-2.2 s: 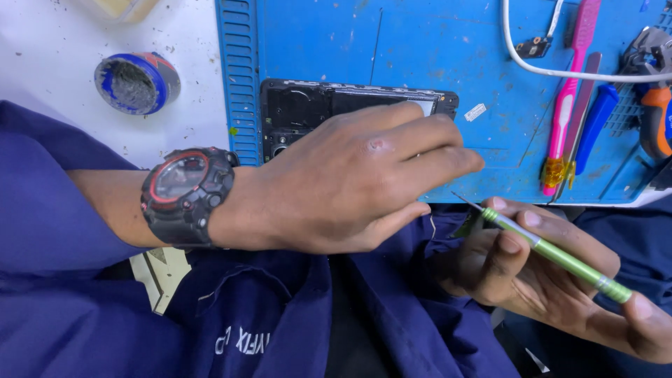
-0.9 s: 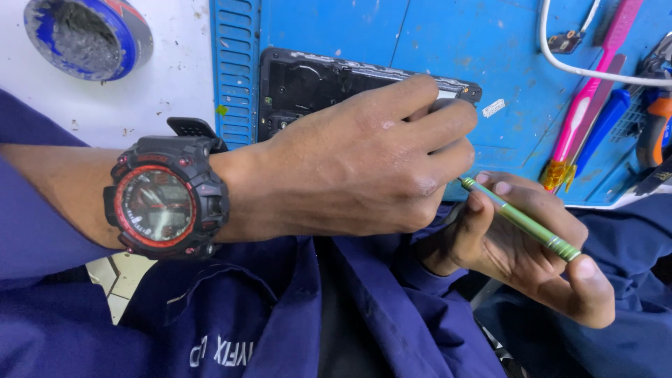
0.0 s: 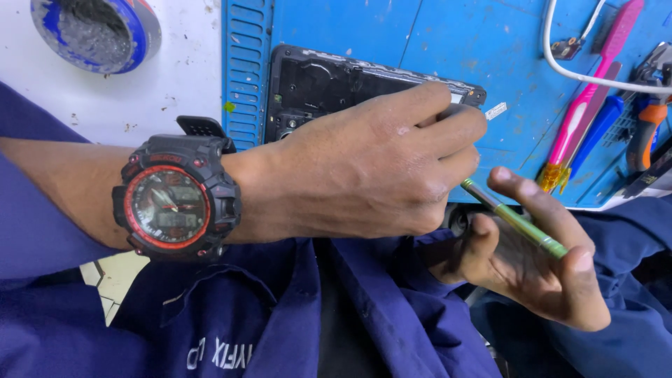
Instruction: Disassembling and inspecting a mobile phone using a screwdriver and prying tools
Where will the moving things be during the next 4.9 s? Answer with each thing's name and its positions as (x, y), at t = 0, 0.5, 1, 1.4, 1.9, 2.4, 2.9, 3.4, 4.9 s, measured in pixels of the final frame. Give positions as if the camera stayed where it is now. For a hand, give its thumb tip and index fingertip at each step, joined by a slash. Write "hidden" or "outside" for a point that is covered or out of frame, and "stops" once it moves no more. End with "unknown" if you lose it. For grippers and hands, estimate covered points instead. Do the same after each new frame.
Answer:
green precision screwdriver: (510, 216) (509, 216) (516, 212) (511, 218) (516, 212) (510, 207) (503, 207) (509, 202) (545, 189)
left hand: (451, 161)/(404, 174) (453, 160)/(408, 168) (456, 152)/(406, 165) (455, 153)/(408, 166) (459, 154)/(408, 166) (458, 155)/(411, 165) (456, 159)/(417, 167) (461, 151)/(424, 160) (469, 145)/(419, 157)
right hand: (388, 99)/(408, 64) (463, 177)/(527, 162) (493, 211)/(608, 275) (493, 211)/(597, 268) (503, 215)/(608, 258) (492, 215)/(587, 248) (475, 204)/(567, 241) (499, 173)/(568, 233) (523, 178)/(640, 225)

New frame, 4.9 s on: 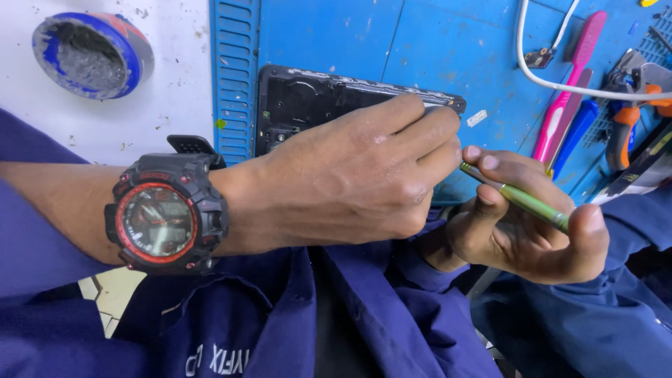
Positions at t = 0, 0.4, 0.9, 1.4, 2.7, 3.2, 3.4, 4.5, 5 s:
green precision screwdriver: (512, 194) (505, 192) (493, 196) (525, 206) (493, 185) (534, 201) (537, 174) (521, 166) (520, 172)
left hand: (441, 155)/(397, 167) (454, 158)/(408, 163) (442, 157)/(405, 167) (419, 151)/(394, 167) (420, 156)/(402, 160) (426, 153)/(427, 140) (427, 151)/(440, 130) (436, 150)/(441, 129) (438, 148)/(446, 130)
right hand: (495, 184)/(594, 227) (490, 178)/(576, 225) (478, 167)/(544, 225) (507, 189)/(607, 233) (485, 155)/(545, 208) (511, 194)/(620, 228) (525, 167)/(627, 198) (497, 168)/(590, 196) (492, 166)/(593, 198)

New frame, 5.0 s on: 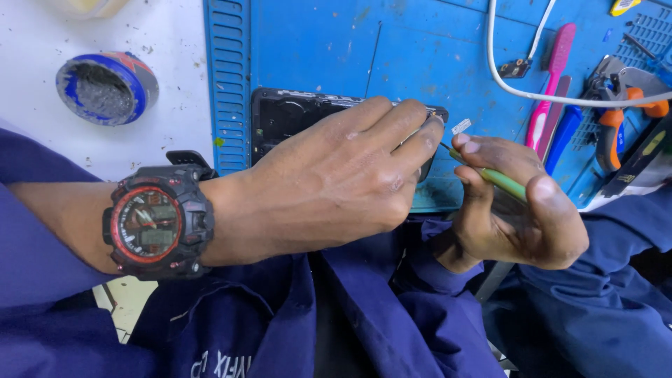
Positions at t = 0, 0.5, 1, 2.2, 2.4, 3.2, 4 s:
green precision screwdriver: (489, 175) (522, 198) (497, 191) (493, 193) (493, 194) (494, 192) (519, 197)
left hand: (415, 156)/(422, 139) (437, 148)/(431, 129) (460, 151)/(436, 133) (458, 157)/(436, 135) (458, 157)/(435, 136) (461, 153)/(432, 137) (457, 158)/(428, 138)
right hand: (467, 171)/(550, 197) (507, 187)/(536, 196) (483, 178)/(480, 169) (478, 181)/(476, 171) (480, 182)/(476, 172) (479, 180)/(477, 171) (505, 188)/(503, 181)

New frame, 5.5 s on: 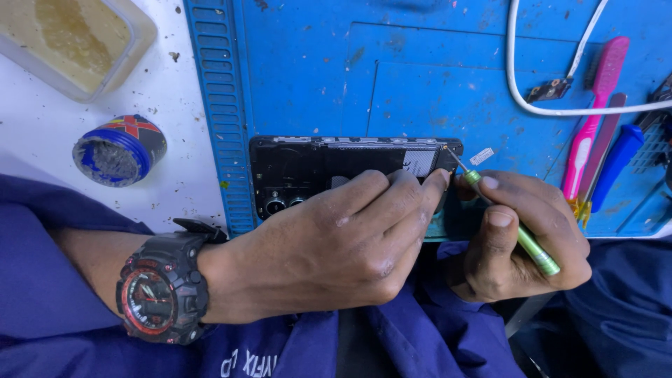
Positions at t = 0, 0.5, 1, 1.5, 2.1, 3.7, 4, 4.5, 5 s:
green precision screwdriver: (506, 215) (509, 215) (506, 214) (572, 255) (535, 214) (513, 211) (509, 256) (492, 240) (512, 230)
left hand: (417, 219)/(435, 182) (418, 215)/(440, 179) (420, 213)/(439, 177) (406, 224)/(437, 185) (382, 198)/(424, 175) (354, 193)/(411, 175) (347, 194)/(414, 176) (380, 220)/(386, 193) (379, 219)/(384, 196)
right hand: (498, 205)/(489, 184) (502, 205)/(491, 183) (500, 202)/(489, 183) (528, 213)/(538, 202) (506, 199)/(519, 183) (490, 197)/(480, 184) (483, 234)/(568, 315) (474, 222)/(536, 288) (489, 225)/(547, 221)

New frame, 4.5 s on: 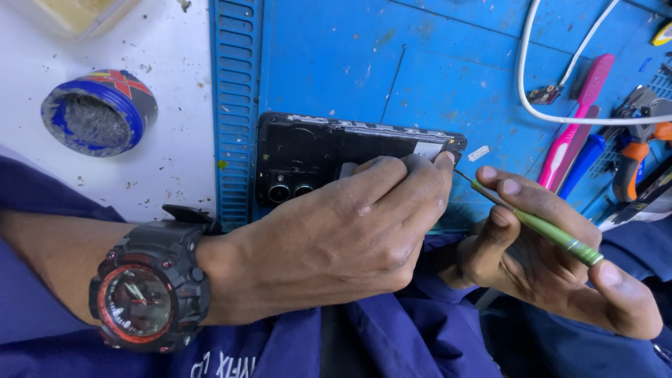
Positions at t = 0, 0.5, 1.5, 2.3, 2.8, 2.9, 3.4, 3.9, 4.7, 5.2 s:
green precision screwdriver: (531, 222) (523, 218) (521, 248) (502, 233) (504, 227) (510, 239) (512, 247) (507, 241) (496, 240) (497, 241)
left hand: (413, 203)/(412, 177) (411, 202)/(408, 181) (406, 199)/(372, 196) (403, 187)/(353, 210) (410, 193)/(358, 213) (412, 192)/(362, 211) (404, 187)/(355, 217) (408, 192)/(361, 209) (403, 189)/(352, 215) (409, 190)/(359, 214)
right hand: (500, 207)/(598, 262) (496, 213)/(562, 208) (491, 231)/(593, 290) (474, 220)/(532, 250) (527, 246)/(479, 196) (483, 217)/(510, 220) (479, 233)/(580, 303) (483, 224)/(570, 290) (471, 218)/(503, 226) (453, 227)/(540, 277)

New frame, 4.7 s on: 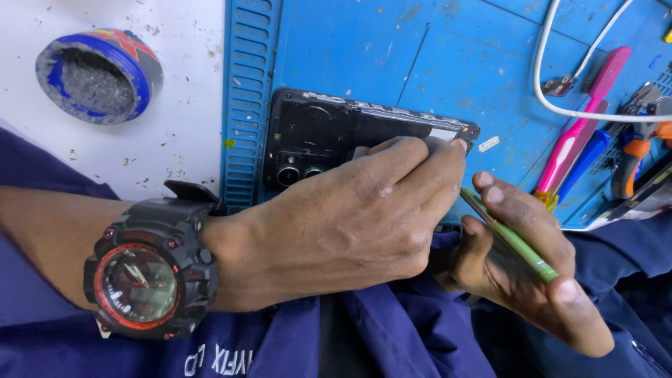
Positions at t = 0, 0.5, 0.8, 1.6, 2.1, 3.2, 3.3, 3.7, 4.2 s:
green precision screwdriver: (506, 233) (508, 233) (502, 265) (488, 255) (486, 257) (493, 267) (502, 263) (493, 258) (490, 255)
left hand: (420, 178)/(364, 204) (426, 179)/(371, 202) (423, 179)/(370, 208) (422, 169)/(364, 201) (416, 167)/(360, 201) (422, 173)/(374, 195) (422, 168)/(367, 196) (423, 176)/(384, 178) (420, 174)/(368, 190)
right hand: (480, 210)/(513, 219) (461, 220)/(554, 269) (472, 239)/(486, 231) (454, 232)/(509, 233) (457, 228)/(475, 221) (477, 242)/(487, 238) (478, 250)/(545, 278) (476, 253)/(496, 230) (471, 233)/(494, 234)

